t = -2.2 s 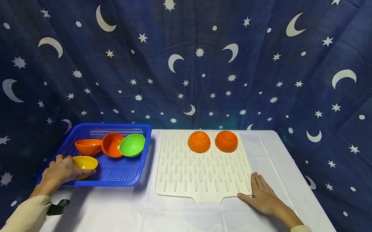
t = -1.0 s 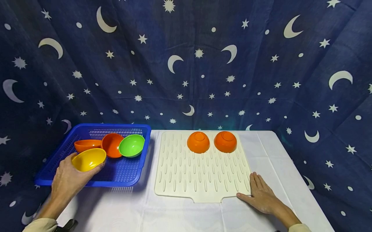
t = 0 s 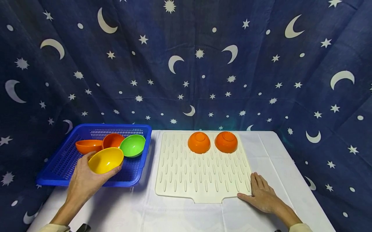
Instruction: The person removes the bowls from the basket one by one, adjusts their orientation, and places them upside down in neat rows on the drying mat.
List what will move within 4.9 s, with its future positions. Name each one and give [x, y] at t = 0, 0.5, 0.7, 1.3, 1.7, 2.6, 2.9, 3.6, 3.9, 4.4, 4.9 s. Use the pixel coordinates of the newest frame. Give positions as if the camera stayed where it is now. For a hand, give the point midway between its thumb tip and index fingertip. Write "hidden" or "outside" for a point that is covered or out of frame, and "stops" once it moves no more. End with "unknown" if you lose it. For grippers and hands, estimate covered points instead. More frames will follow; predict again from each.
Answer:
yellow plastic bowl: [106, 161] [116, 161] [123, 163] [139, 162] [150, 162] [173, 166] [175, 164] [176, 156] [176, 150] [175, 146] [175, 145]
left hand: [107, 160] [117, 161] [123, 162] [141, 162] [151, 163] [173, 165] [175, 164] [173, 156] stops

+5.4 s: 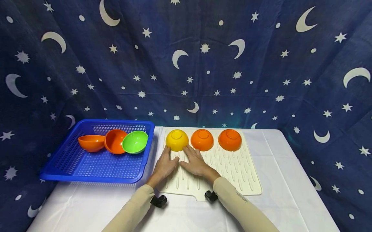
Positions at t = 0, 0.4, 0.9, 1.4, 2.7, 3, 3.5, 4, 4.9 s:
left hand: [174, 152] [175, 153] [178, 173] [159, 181] [133, 143] [135, 142] [136, 141] [133, 138] [127, 136]
right hand: [183, 154] [184, 157] [199, 174] [228, 190] [254, 184] stops

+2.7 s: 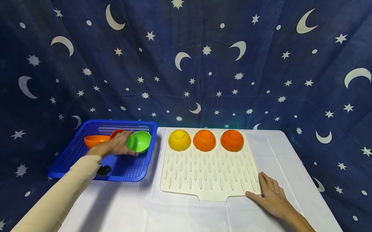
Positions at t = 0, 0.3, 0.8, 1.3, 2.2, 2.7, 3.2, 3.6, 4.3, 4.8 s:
green plastic bowl: [139, 142] [140, 142] [140, 142] [138, 141] [133, 138] [136, 143] [143, 151] [146, 155] [162, 165] [174, 175]
left hand: [136, 143] [139, 141] [139, 141] [137, 138] [131, 136] [134, 142] [141, 151] [145, 156] [161, 166] [172, 174]
right hand: [256, 184] [256, 184] [255, 184] [255, 184] [254, 183] [254, 183] [254, 184] [254, 184] [254, 183] [225, 182]

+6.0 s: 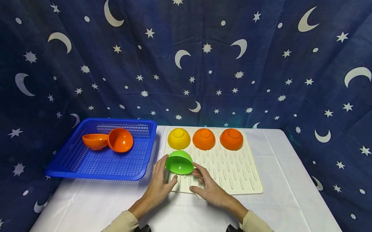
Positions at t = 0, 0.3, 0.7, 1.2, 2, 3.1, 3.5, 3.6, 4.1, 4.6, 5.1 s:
left hand: [173, 167] [172, 166] [171, 175] [169, 176] [170, 178] [158, 185] [144, 174] [142, 171] [130, 155] [124, 139] [121, 139]
right hand: [192, 176] [191, 174] [189, 178] [187, 185] [187, 184] [216, 186] [235, 183] [240, 182] [255, 178] [253, 180] [253, 181]

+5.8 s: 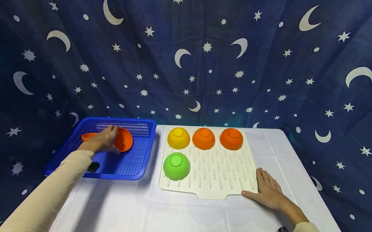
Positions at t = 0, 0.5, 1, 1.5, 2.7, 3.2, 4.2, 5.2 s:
orange plastic bowl: [121, 139] [123, 141] [122, 139] [121, 135] [130, 144] [137, 147] [155, 150] [180, 164]
left hand: [119, 140] [120, 142] [119, 139] [116, 136] [127, 145] [134, 148] [152, 152] [180, 166]

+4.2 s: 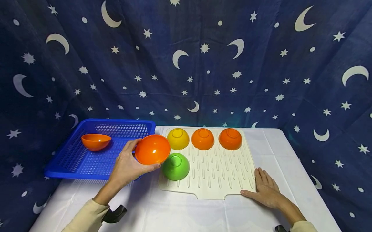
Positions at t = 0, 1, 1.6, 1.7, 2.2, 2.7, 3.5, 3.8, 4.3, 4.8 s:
orange plastic bowl: [153, 150] [179, 164] [195, 169] [197, 171] [204, 171] [204, 170] [208, 163] [207, 160] [208, 153] [209, 155]
left hand: [151, 152] [178, 166] [195, 171] [197, 172] [202, 172] [204, 172] [201, 162] [201, 163] [201, 164] [203, 169]
right hand: [251, 181] [238, 176] [218, 176] [217, 175] [218, 173] [219, 172] [221, 165] [220, 165] [219, 162] [221, 169]

